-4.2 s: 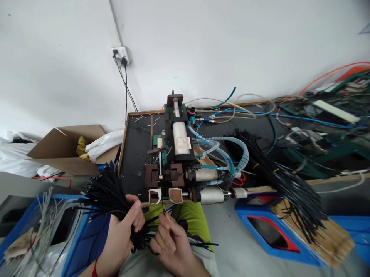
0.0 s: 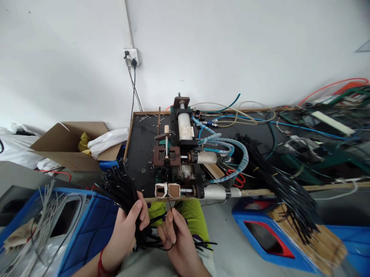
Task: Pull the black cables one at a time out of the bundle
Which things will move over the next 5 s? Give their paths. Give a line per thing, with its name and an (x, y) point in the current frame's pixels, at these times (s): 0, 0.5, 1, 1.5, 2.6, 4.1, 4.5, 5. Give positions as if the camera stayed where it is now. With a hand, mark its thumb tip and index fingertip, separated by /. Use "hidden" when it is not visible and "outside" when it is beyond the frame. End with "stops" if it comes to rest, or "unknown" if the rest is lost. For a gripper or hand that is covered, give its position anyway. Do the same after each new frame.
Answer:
bundle of black cables: (126, 198) (121, 208) (133, 211) (136, 211) (123, 193) (129, 192) (125, 192) (130, 195)
single black cable: (171, 209) (192, 230) hidden hidden hidden hidden hidden hidden
single black cable: hidden hidden (153, 211) (164, 211) (174, 207) (152, 223) (161, 225) (172, 208)
left hand: (142, 197)/(143, 201) (143, 205)/(138, 207) (154, 213)/(154, 219) (157, 214)/(156, 220) (144, 192)/(143, 192) (146, 198)/(148, 199) (141, 195)/(143, 187) (149, 200)/(149, 200)
right hand: (173, 208)/(169, 220) (185, 231)/(178, 235) (187, 231)/(187, 243) (168, 208)/(159, 210) (178, 209)/(175, 227) (158, 227)/(152, 238) (165, 229)/(158, 245) (173, 208)/(171, 222)

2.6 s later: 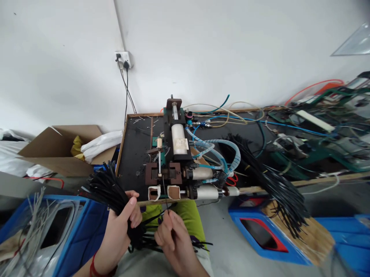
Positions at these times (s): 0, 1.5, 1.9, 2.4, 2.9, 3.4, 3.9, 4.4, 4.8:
bundle of black cables: (116, 197) (122, 196) (118, 196) (123, 199) (122, 200) (119, 198) (119, 205) (127, 213) (125, 220)
single black cable: (168, 209) (146, 226) (155, 228) (166, 210) (161, 208) (161, 208) (162, 211) hidden hidden
single black cable: hidden hidden hidden hidden hidden hidden hidden (149, 212) (165, 216)
left hand: (137, 196)/(137, 195) (139, 201)/(142, 202) (135, 199)/(136, 191) (142, 203)/(142, 203) (142, 204)/(141, 203) (137, 199)/(135, 204) (140, 206)/(137, 209) (147, 215)/(145, 221) (146, 221)/(146, 229)
right hand: (171, 211)/(169, 230) (152, 231)/(146, 242) (158, 232)/(152, 249) (167, 210)/(165, 224) (162, 209)/(160, 223) (162, 208)/(160, 223) (160, 213)/(154, 221) (181, 241)/(190, 259) (163, 216)/(154, 227)

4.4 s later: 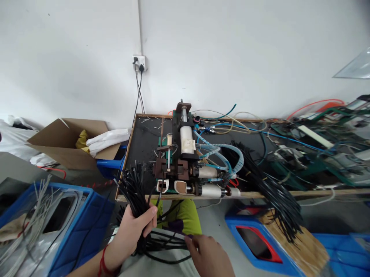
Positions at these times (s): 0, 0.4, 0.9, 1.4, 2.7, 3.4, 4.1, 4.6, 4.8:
bundle of black cables: (138, 201) (136, 206) (132, 196) (130, 190) (132, 190) (135, 199) (135, 194) (139, 194) (134, 190)
single black cable: (158, 202) (174, 205) (157, 214) (176, 203) (168, 197) (181, 258) hidden hidden hidden
single black cable: hidden hidden hidden hidden hidden (152, 199) (170, 207) (164, 205) (159, 210)
left hand: (157, 204)/(153, 210) (156, 209)/(154, 217) (155, 197)/(152, 201) (151, 190)/(148, 184) (148, 190)/(148, 191) (154, 201)/(149, 208) (153, 195)/(152, 199) (157, 197)/(157, 199) (154, 191)/(150, 195)
right hand: (183, 234)/(191, 250) (173, 205)/(164, 214) (156, 218)/(151, 230) (177, 204)/(176, 217) (169, 196)/(167, 207) (189, 239)/(201, 253) (172, 207)/(167, 214) (166, 209)/(161, 213) (161, 212)/(158, 220)

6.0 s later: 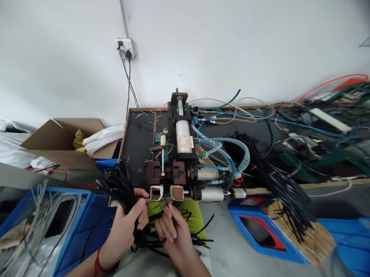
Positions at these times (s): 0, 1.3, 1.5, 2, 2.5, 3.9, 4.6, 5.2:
bundle of black cables: (125, 196) (127, 210) (135, 217) (127, 206) (121, 201) (122, 200) (111, 200) (128, 204)
single black cable: hidden (148, 209) (158, 217) (153, 222) (164, 219) (164, 206) outside hidden
left hand: (145, 196)/(145, 196) (148, 214)/(143, 222) (156, 222)/(152, 227) (149, 206)/(148, 207) (143, 198)/(139, 180) (137, 200)/(140, 196) (127, 197)/(130, 202) (138, 216)/(141, 211)

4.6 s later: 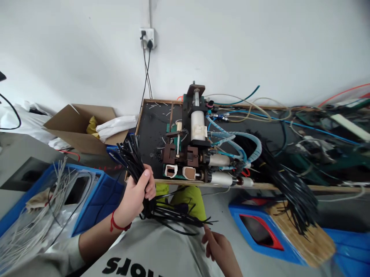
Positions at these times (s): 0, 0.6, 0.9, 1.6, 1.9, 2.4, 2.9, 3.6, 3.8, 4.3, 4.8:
bundle of black cables: (136, 169) (148, 177) (154, 179) (157, 189) (155, 187) (147, 178) (142, 170) (145, 169) (145, 168) (143, 173) (146, 180)
single black cable: hidden hidden hidden (179, 188) (178, 188) (170, 192) (177, 196) (181, 184) (181, 183) (179, 186) (193, 235)
left hand: (151, 168)/(151, 174) (161, 183)/(160, 182) (165, 184)/(163, 191) (175, 193)/(173, 202) (173, 192)/(172, 196) (167, 179)/(162, 184) (161, 170)/(160, 177) (163, 170)/(161, 175) (160, 169)/(160, 171) (162, 175)/(157, 176) (169, 183)/(162, 187)
right hand: (207, 222)/(207, 242) (137, 223)/(141, 203) (143, 214)/(147, 198) (177, 188)/(178, 195) (180, 188)/(178, 194) (172, 194)/(172, 202) (180, 195)/(175, 212) (184, 183)/(181, 195) (184, 183)/(181, 196) (182, 184)/(176, 197) (191, 212)/(200, 230)

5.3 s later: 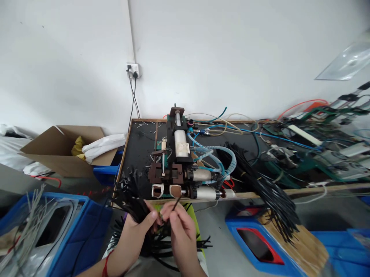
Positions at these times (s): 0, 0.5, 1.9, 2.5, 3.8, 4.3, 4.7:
bundle of black cables: (136, 208) (126, 195) (130, 192) (131, 200) (128, 196) (130, 192) (131, 192)
single black cable: (173, 209) (156, 220) (165, 201) (183, 273) hidden hidden hidden
single black cable: hidden hidden hidden hidden (162, 215) (167, 203) (167, 202)
left hand: (157, 207)/(154, 212) (148, 193)/(145, 200) (147, 192)/(143, 195) (151, 201)/(146, 207) (147, 194)/(145, 195) (148, 192)/(147, 195) (145, 191)/(146, 192)
right hand: (170, 208)/(161, 218) (157, 221)/(155, 239) (167, 199)/(163, 212) (183, 239)/(192, 252) (165, 214)/(160, 233) (168, 203)/(168, 214) (169, 203)/(168, 213)

